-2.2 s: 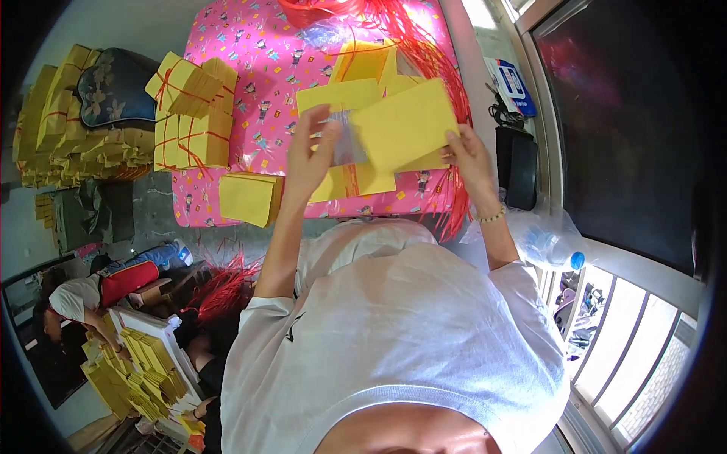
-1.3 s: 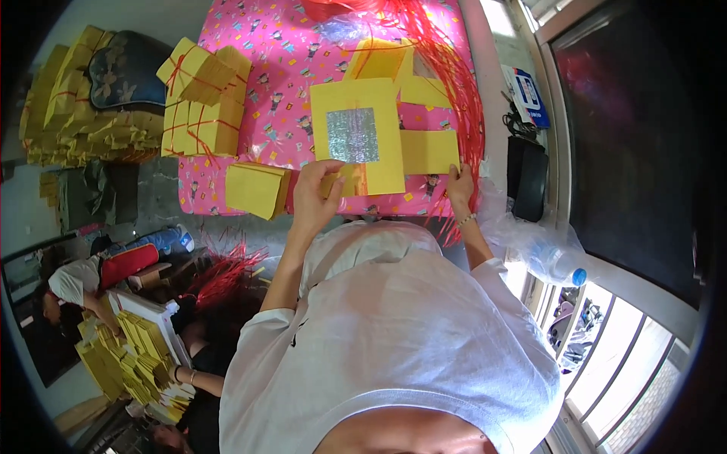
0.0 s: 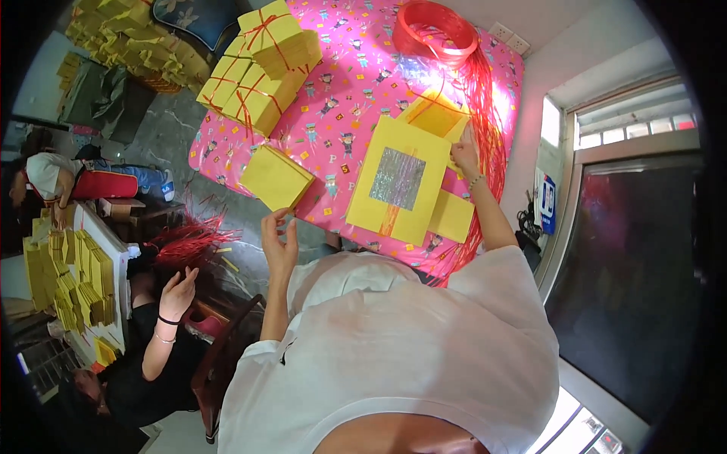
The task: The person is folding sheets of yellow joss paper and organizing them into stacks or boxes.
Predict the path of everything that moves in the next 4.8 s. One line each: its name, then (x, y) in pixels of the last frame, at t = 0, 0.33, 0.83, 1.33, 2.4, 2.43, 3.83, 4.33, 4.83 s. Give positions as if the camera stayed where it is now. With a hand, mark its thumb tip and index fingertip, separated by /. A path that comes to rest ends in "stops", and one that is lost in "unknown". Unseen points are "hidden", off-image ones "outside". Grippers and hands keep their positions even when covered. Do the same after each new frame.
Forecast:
loose bunch of yellow joss paper: (434, 116) (433, 118) (440, 108) (257, 159) hidden hidden hidden hidden hidden
left hand: (293, 221)/(287, 210) (287, 229)/(279, 219) (303, 177)/(299, 167) (235, 193)/(244, 182) (192, 255)/(186, 250) (204, 246)/(194, 241) (369, 222)/(366, 216) (367, 222)/(365, 216) (377, 211)/(385, 202)
right hand: (450, 144)/(453, 151) (438, 143)/(441, 152) (463, 108)/(461, 109) (252, 184)/(261, 165) (403, 242)/(406, 225) (403, 241)/(406, 224) (408, 226)/(411, 226) (403, 223)/(408, 222) (411, 221)/(418, 210)

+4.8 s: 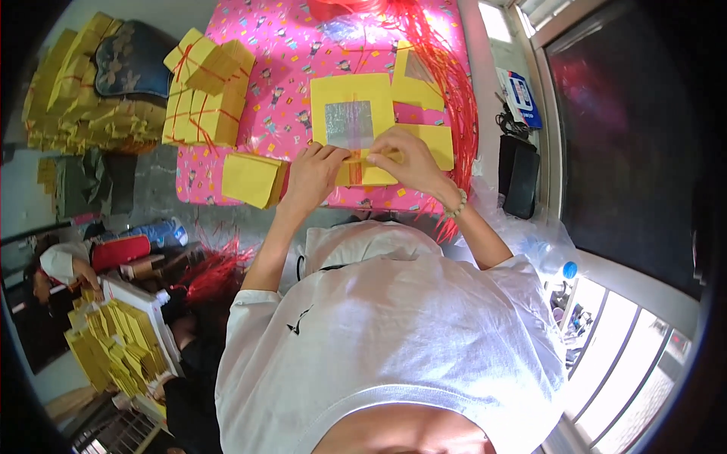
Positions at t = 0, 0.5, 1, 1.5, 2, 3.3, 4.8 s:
yellow joss paper with silver foil: (351, 119) (361, 134) (371, 150) (379, 138) (372, 137) (374, 147) (449, 146)
left hand: (341, 167)/(344, 157) (344, 148)/(348, 138) (360, 157)/(363, 133) (363, 141)/(368, 124) (354, 136)/(357, 122) (357, 139)/(363, 125) (371, 116)/(371, 98)
right hand: (373, 163)/(377, 151) (355, 152)/(374, 112) (366, 161)/(395, 125) (377, 151)/(401, 126) (378, 144)/(386, 123) (394, 149)/(388, 149) (467, 160)/(467, 161)

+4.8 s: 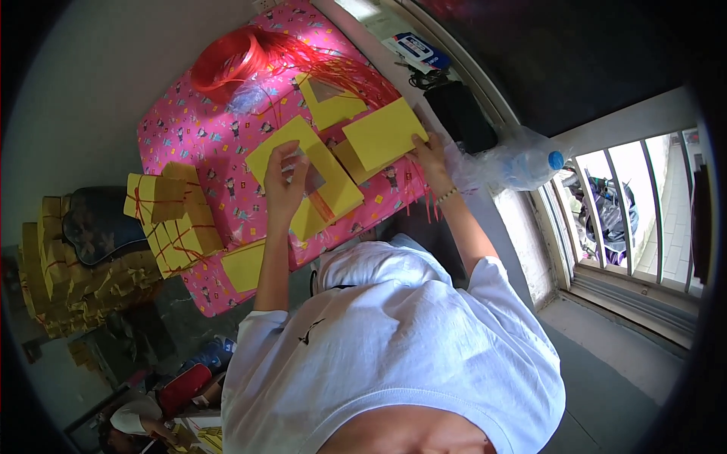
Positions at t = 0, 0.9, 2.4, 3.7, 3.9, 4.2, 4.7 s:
yellow joss paper with silver foil: (385, 135) (371, 144) stops
dark sliding window pane: (545, 51) (545, 51) (545, 51) (634, 147) (640, 166) (647, 172) (593, 131)
left hand: (303, 158)/(294, 144) (379, 161)/(378, 148) (600, 146)/(620, 153) (606, 150)/(607, 147) (603, 155)/(615, 154) (589, 200)/(607, 199) (465, 228)/(480, 215)
right hand: (411, 134)/(412, 135) (448, 171)/(452, 166) (588, 148)/(595, 145) (610, 212)/(607, 210) (611, 222)/(608, 221) (614, 230)/(611, 227) (600, 213)/(610, 214)

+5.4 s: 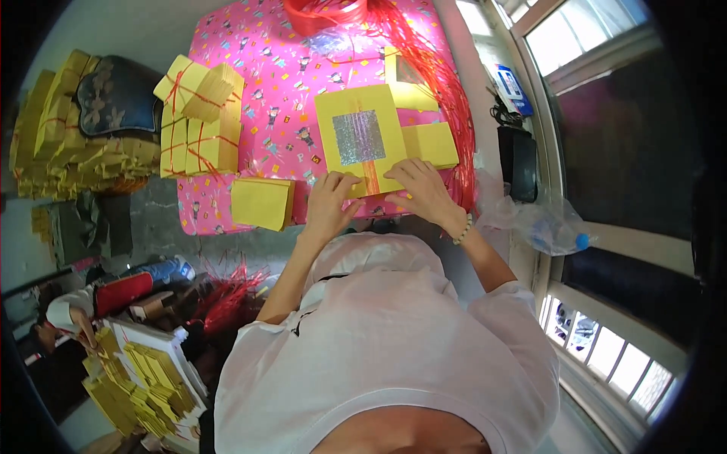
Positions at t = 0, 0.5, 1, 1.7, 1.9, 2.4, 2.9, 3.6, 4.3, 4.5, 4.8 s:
yellow joss paper with silver foil: (360, 137) (362, 137) (361, 138) (360, 138) (361, 138) (368, 123) (367, 129) (368, 127) (356, 126) stops
left hand: (359, 201)/(358, 181) (356, 201)/(355, 188) (358, 195)/(353, 190) (359, 193)/(352, 190) (362, 189)/(358, 178) (340, 160)/(339, 141) (350, 145)/(321, 113) (357, 144)/(350, 127) (339, 126)/(341, 111) stops
right hand: (395, 194)/(393, 176) (391, 192)/(390, 179) (390, 185)/(391, 181) (389, 182)/(394, 178) (389, 180)/(396, 173) (386, 141)/(403, 107) (374, 155)/(377, 123) (378, 140)/(375, 123) (367, 120)/(360, 114) (367, 122)/(358, 113) (365, 127)/(358, 109)

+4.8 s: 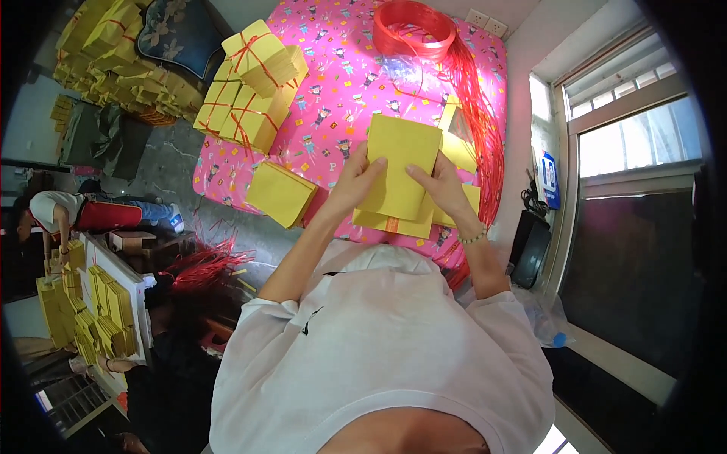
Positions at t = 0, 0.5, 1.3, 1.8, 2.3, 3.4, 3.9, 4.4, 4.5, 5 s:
yellow joss paper with silver foil: (399, 166) (403, 174) (399, 177) (412, 178) (417, 187) (457, 204) (452, 206) (459, 208) stops
dark sliding window pane: (611, 369) (611, 369) (611, 369) (611, 369) (611, 369) (611, 369) (611, 369) (611, 369) (611, 369) (615, 388)
left hand: (385, 159)/(389, 141) (382, 168)/(384, 151) (381, 167)/(383, 146) (398, 167)/(403, 154) (402, 177)/(406, 163) (451, 192)/(460, 179) (435, 218)/(437, 209) (459, 267)/(472, 264) (459, 289)/(473, 290) (464, 301)/(474, 307)
right hand: (408, 167)/(409, 147) (412, 177)/(410, 158) (423, 177)/(416, 178) (429, 203)/(422, 200) (437, 214)/(432, 213) (467, 215)/(468, 214) (468, 229)/(481, 232) (497, 363)/(501, 370) (515, 386)/(517, 399) (538, 397)/(540, 405)

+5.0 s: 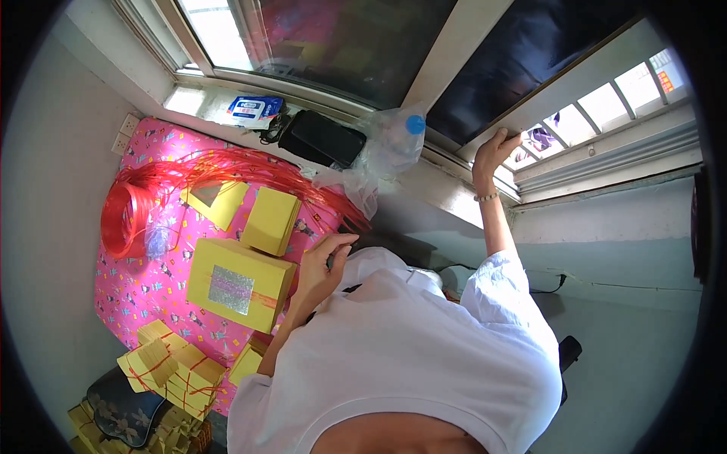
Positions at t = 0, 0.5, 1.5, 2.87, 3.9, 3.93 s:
dark sliding window pane: (488, 59) (490, 60) (484, 57) (408, 46) (404, 27) (404, 27)
left hand: (347, 248)/(354, 237) (352, 246)/(359, 235) (365, 243)/(372, 233) (366, 242)/(374, 232) (344, 260)/(350, 249) (340, 264)/(345, 252)
right hand: (504, 130)/(515, 125) (505, 129)/(512, 125) (525, 125)/(512, 114) (509, 112)/(491, 103) (463, 133)/(455, 121) (433, 141)/(423, 134)

